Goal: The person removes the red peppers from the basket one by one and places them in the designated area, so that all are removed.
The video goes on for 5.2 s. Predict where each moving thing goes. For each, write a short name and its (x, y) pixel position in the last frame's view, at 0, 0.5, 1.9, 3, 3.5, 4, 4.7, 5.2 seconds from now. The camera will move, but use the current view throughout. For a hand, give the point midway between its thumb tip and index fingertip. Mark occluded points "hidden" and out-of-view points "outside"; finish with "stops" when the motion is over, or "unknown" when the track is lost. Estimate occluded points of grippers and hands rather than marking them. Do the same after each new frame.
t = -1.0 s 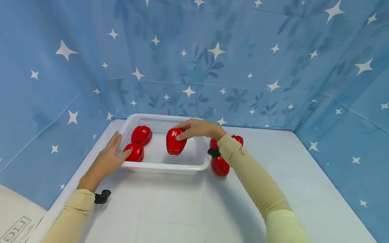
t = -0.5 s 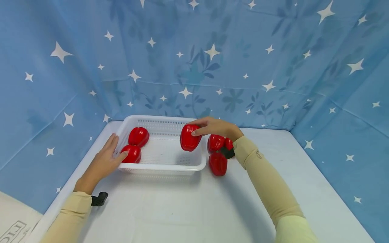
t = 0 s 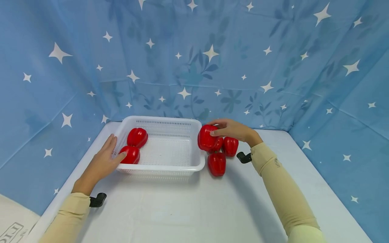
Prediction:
red bell pepper: (208, 138) (224, 142) (239, 164) (235, 164) stops
right hand: (213, 133) (229, 136) (242, 159) (246, 150) (237, 139) (216, 130) (182, 116) (165, 114)

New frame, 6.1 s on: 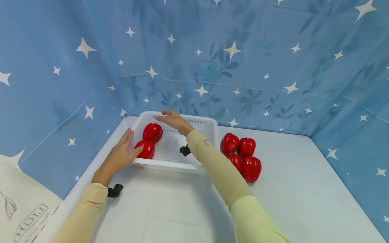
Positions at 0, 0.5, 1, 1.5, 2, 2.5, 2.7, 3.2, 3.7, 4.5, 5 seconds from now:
red bell pepper: (153, 133) (153, 133) (152, 133) (156, 130) (168, 123) (190, 118) (201, 117) (224, 117) (244, 123) (266, 132) (271, 144)
right hand: (161, 116) (154, 124) (154, 128) (157, 125) (170, 117) (192, 112) (203, 111) (228, 112) (248, 116) (271, 126) (276, 137)

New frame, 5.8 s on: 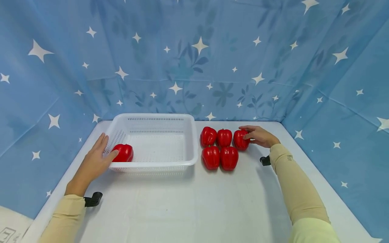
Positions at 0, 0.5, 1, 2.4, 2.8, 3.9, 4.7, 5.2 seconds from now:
right hand: (245, 134) (244, 123) (238, 116) (176, 108) (152, 114) (123, 138) (120, 153) (124, 152)

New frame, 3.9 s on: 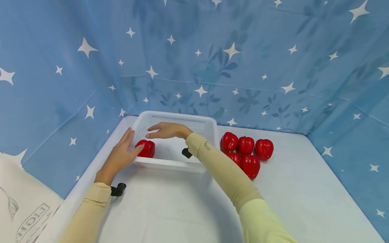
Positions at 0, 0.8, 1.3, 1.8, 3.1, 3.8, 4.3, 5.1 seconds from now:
red bell pepper: (145, 149) (144, 149) (147, 149) (158, 145) (200, 134) (230, 135) (248, 140) (275, 156)
right hand: (149, 134) (144, 149) (148, 148) (161, 143) (204, 131) (236, 132) (255, 136) (284, 154)

